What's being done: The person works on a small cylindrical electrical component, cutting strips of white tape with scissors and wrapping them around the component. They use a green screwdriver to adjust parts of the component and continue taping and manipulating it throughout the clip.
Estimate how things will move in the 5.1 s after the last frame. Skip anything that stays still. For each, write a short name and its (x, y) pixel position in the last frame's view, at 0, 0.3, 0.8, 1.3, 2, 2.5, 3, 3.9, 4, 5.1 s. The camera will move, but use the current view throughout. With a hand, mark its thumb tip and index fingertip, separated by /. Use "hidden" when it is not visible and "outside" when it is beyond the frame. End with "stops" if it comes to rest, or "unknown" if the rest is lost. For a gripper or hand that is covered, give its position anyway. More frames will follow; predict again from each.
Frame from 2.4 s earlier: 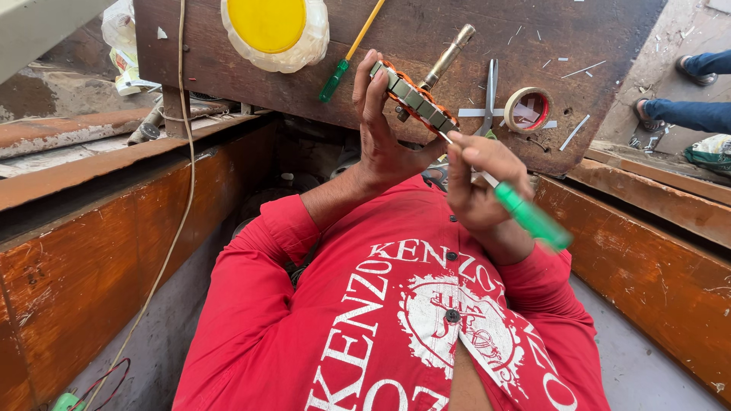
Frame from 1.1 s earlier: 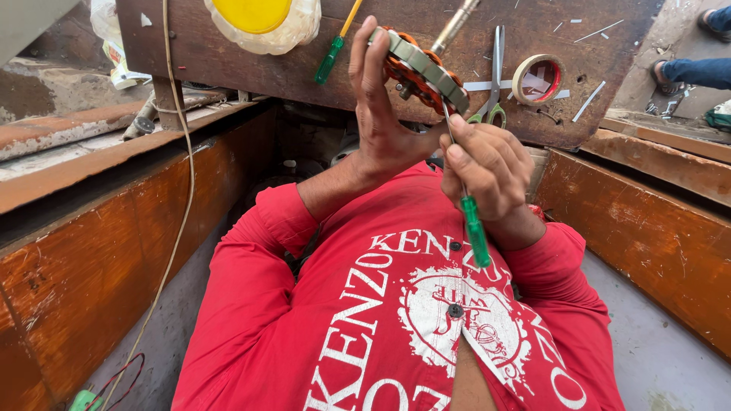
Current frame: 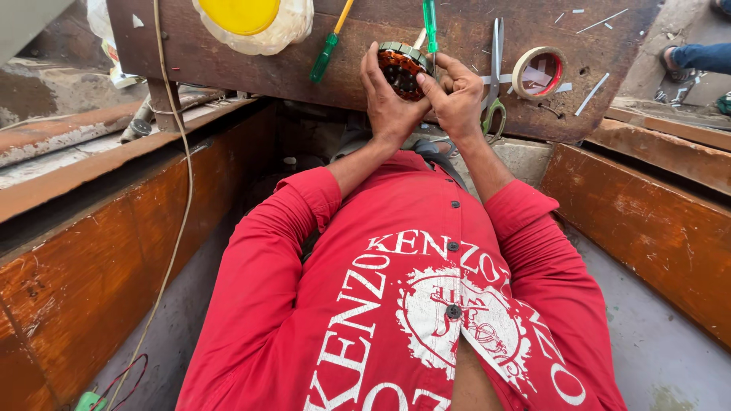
copper-wound motor stator with shaft: (403, 70) (404, 66) (409, 60) (410, 59) (426, 116) (423, 122) (424, 128) (398, 71) (399, 66) (420, 67)
small green-handled screwdriver: (432, 40) (439, 36) (435, 33) (477, 21) hidden hidden hidden hidden (471, 101) (504, 10)
left hand: (433, 85)/(372, 42) (436, 88)/(372, 38) (416, 72)/(415, 44) (419, 66)/(404, 35) (419, 142)/(420, 99) (418, 151)/(419, 107) (418, 155)/(421, 112) (403, 69)/(386, 60) (403, 64)/(386, 57) (421, 82)/(418, 41)
right hand: (422, 76)/(430, 55) (425, 68)/(431, 52) (425, 65)/(434, 51) (468, 56)/(481, 40) (474, 130)/(466, 125) (457, 139)/(458, 140) (449, 149)/(460, 146) (459, 34)/(460, 36) (475, 30)/(479, 12) (457, 67)/(459, 58)

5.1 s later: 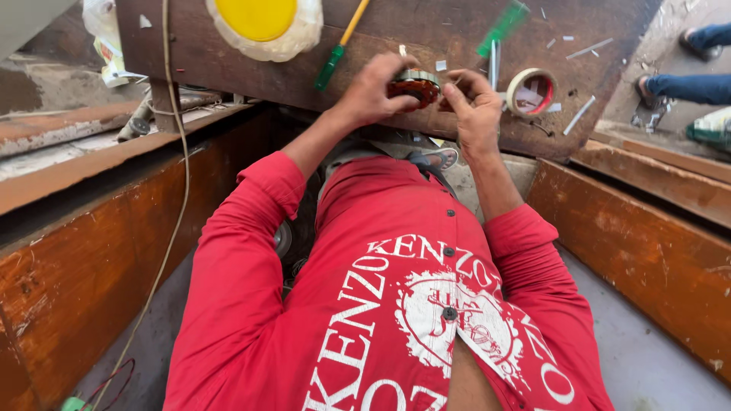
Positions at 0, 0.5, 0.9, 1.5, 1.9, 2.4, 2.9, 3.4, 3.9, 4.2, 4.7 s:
small green-handled screwdriver: (493, 38) (467, 54) (502, 75) (475, 97) (463, 45) stops
small white insulation piece: (441, 65) (441, 65) (441, 65) (441, 65) (441, 65) (433, 77) (416, 81) (421, 80) (428, 81) (442, 82) (434, 80)
left hand: (414, 102)/(413, 63) (423, 94)/(423, 75) (419, 97)/(426, 74) (422, 92)/(431, 71) (408, 93)/(416, 69) (410, 94)/(416, 70) (413, 95)/(419, 69) (420, 86)/(420, 74) (420, 87)/(420, 74) (415, 88)/(418, 75) (414, 89)/(421, 68)
right hand: (448, 89)/(451, 80) (434, 75)/(443, 69) (449, 79)/(461, 76) (440, 83)/(444, 81) (466, 68)/(472, 60) (436, 83)/(440, 79) (427, 90)/(425, 82) (433, 91)/(432, 81) (442, 82)/(444, 76) (455, 83)/(449, 73) (441, 86)/(445, 71)

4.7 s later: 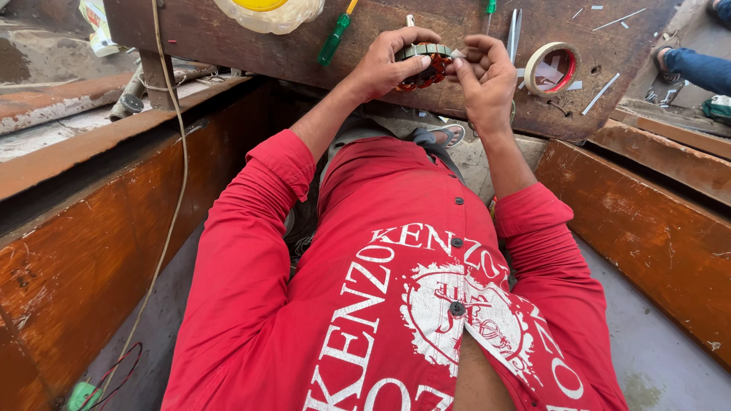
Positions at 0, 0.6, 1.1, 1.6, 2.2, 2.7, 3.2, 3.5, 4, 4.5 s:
copper-wound motor stator with shaft: (424, 64) (424, 63) (425, 64) (426, 64) (426, 61) (426, 76) (415, 101) (417, 100) (420, 100) (421, 97)
small white insulation piece: (457, 55) (443, 56) (440, 59) (442, 56) (438, 54) hidden hidden hidden hidden hidden
left hand: (427, 62)/(437, 38) (429, 61)/(434, 44) (433, 60)/(433, 45) (436, 61)/(435, 45) (436, 61)/(436, 46) (431, 85)/(434, 64) (416, 117)/(413, 92) (417, 114)/(413, 91) (420, 114)/(416, 91) (418, 112)/(424, 78)
right hand: (458, 60)/(463, 43) (448, 62)/(449, 54) (448, 66)/(447, 58) (448, 62)/(449, 52) (445, 61)/(445, 49) (436, 82)/(448, 58) (422, 113)/(431, 89) (423, 111)/(432, 88) (425, 112)/(435, 89) (426, 108)/(438, 85)

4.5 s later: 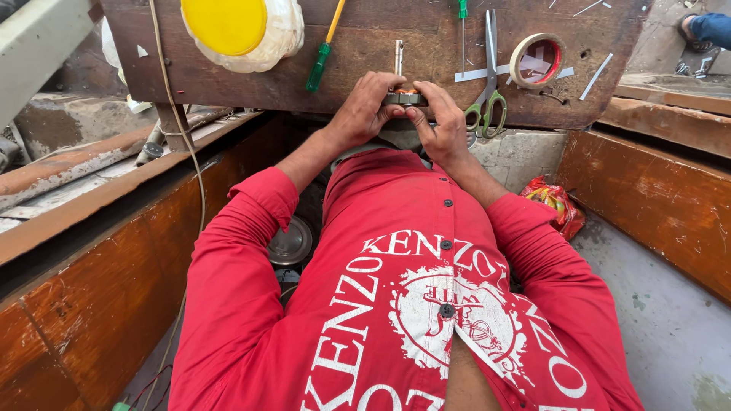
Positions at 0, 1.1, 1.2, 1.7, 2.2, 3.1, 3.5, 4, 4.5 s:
copper-wound motor stator with shaft: (403, 98) (409, 85) (414, 81) (416, 94) (415, 92) (430, 100) (426, 61) (418, 45) (426, 37)
left hand: (403, 114)/(402, 80) (409, 98)/(399, 71) (409, 95)/(402, 72) (416, 108)/(414, 85) (417, 107)/(413, 82) (421, 111)/(415, 88) (415, 125)/(384, 62) (423, 90)/(395, 35) (413, 61)/(420, 16)
right hand: (409, 109)/(418, 84) (449, 76)/(433, 73) (454, 64)/(437, 65) (421, 47)/(417, 58) (419, 47)/(415, 58) (446, 54)/(436, 67) (438, 56)/(440, 46) (536, 32)/(544, 13) (423, 59)/(437, 29)

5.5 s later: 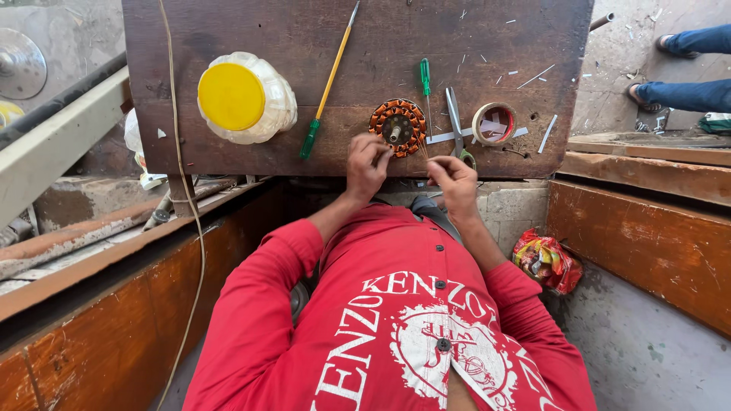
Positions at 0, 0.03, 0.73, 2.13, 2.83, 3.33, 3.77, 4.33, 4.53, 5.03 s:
green-handled scissors: (458, 140) (458, 140) (458, 140) (476, 175) (429, 208) (477, 143) stops
left hand: (391, 152)/(387, 150) (391, 154)/(388, 152) (431, 137)/(443, 162) (365, 189)/(370, 191) (368, 194)/(375, 198) (412, 182)/(411, 187) (423, 191)/(429, 185) (424, 179)/(429, 171) (421, 184)/(424, 180) (429, 191)/(434, 182)
right hand: (429, 165)/(428, 158) (426, 164)/(426, 156) (418, 184)/(413, 178) (484, 202)/(483, 170) (450, 210)/(435, 190) (442, 186)/(444, 166) (443, 203)/(445, 195) (449, 196)/(454, 192) (445, 203)/(449, 197) (445, 195)/(450, 191)

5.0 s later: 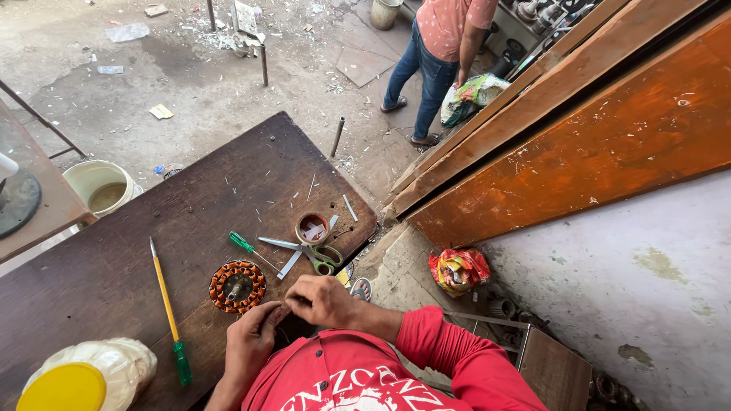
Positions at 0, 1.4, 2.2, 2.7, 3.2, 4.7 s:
left hand: (281, 312)/(280, 303) (270, 316)/(268, 309) outside outside outside outside
right hand: (288, 305)/(291, 299) (279, 311)/(278, 305) outside (360, 360)/(356, 360) (318, 367)/(316, 361) (227, 276)/(251, 277)

